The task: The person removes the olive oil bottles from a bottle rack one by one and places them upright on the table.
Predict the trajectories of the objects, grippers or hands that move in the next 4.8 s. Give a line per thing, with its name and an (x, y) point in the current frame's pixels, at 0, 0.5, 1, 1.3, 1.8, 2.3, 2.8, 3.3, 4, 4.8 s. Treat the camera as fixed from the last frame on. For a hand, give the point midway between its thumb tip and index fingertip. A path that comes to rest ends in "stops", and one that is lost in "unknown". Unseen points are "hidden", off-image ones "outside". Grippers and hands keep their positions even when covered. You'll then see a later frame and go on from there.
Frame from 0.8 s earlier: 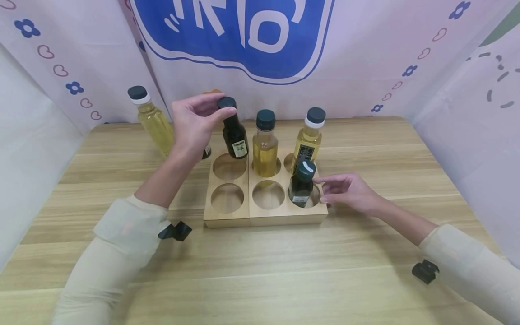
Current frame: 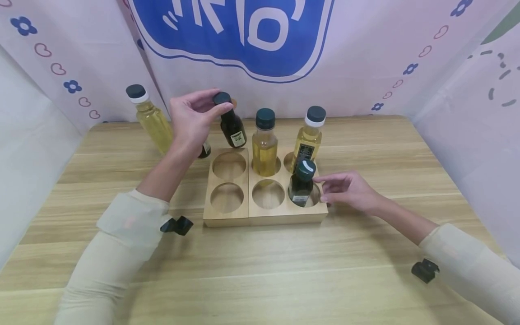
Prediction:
small dark olive oil bottle with pale label: (232, 124) (231, 122) (229, 126) (231, 129) (231, 131) (230, 131) (230, 131) (231, 132) (227, 108) (227, 108)
left hand: (221, 97) (220, 98) (221, 103) (223, 105) (224, 107) (223, 106) (223, 107) (226, 107) (228, 103) (243, 108)

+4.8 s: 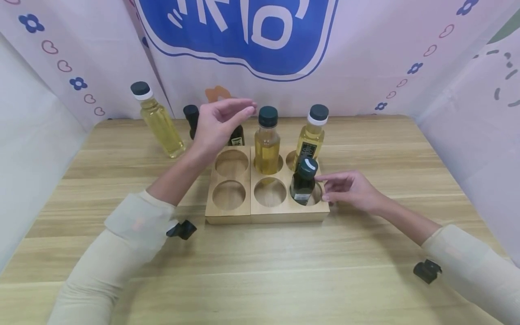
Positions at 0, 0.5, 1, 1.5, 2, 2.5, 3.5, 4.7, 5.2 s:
left hand: (246, 106) (252, 110) (261, 115) (265, 118) (266, 118) (266, 117) (266, 118) (266, 110) (266, 103)

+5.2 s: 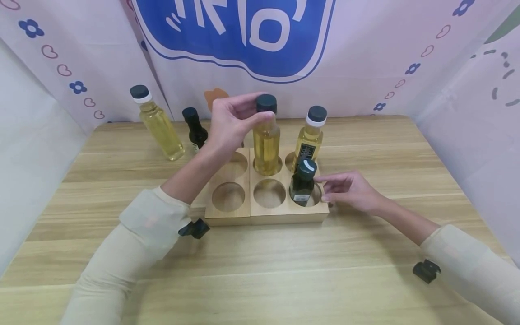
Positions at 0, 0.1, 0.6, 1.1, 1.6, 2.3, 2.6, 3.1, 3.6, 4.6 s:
clear yellow oil bottle with dark green cap: (266, 137) (266, 136) (265, 132) (263, 124) (260, 117) (257, 110) (257, 108) (256, 107) (259, 110) (263, 117)
left hand: (264, 105) (263, 104) (260, 97) (256, 89) (251, 81) (248, 73) (246, 71) (248, 72) (253, 77) (260, 86)

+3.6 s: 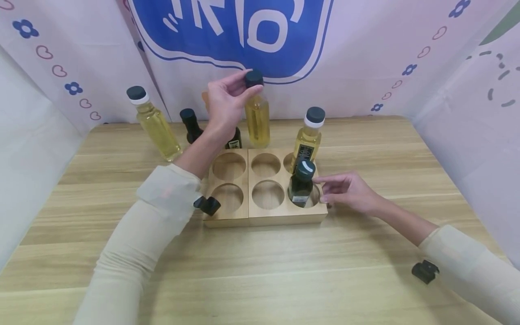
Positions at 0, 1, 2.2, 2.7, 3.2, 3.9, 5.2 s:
left hand: (251, 78) (258, 87) (259, 86) (259, 88) (245, 90) (233, 125) (213, 165)

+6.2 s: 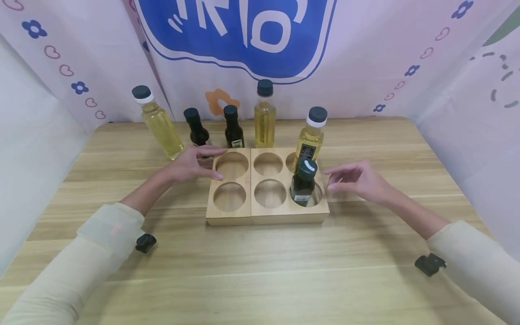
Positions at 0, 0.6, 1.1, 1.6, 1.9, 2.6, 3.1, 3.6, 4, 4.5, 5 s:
dark green oil bottle with white-marked cap: (304, 182) (304, 182) (304, 182) (303, 182) (303, 182) (306, 180) (311, 176) (314, 172) (326, 166) (342, 159) (349, 153)
right hand: (319, 182) (314, 174) (303, 172) (297, 170) (296, 169) (300, 167) (308, 160) (313, 153) (326, 143) (344, 132) (352, 125)

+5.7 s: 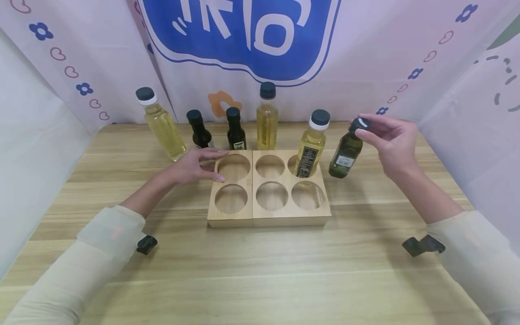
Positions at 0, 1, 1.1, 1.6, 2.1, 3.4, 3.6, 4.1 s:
dark green oil bottle with white-marked cap: (348, 150) (336, 143) (335, 142) (331, 137) (326, 129) (300, 133) stops
right hand: (350, 124) (335, 120) (334, 120) (327, 116) (319, 114) (298, 119) stops

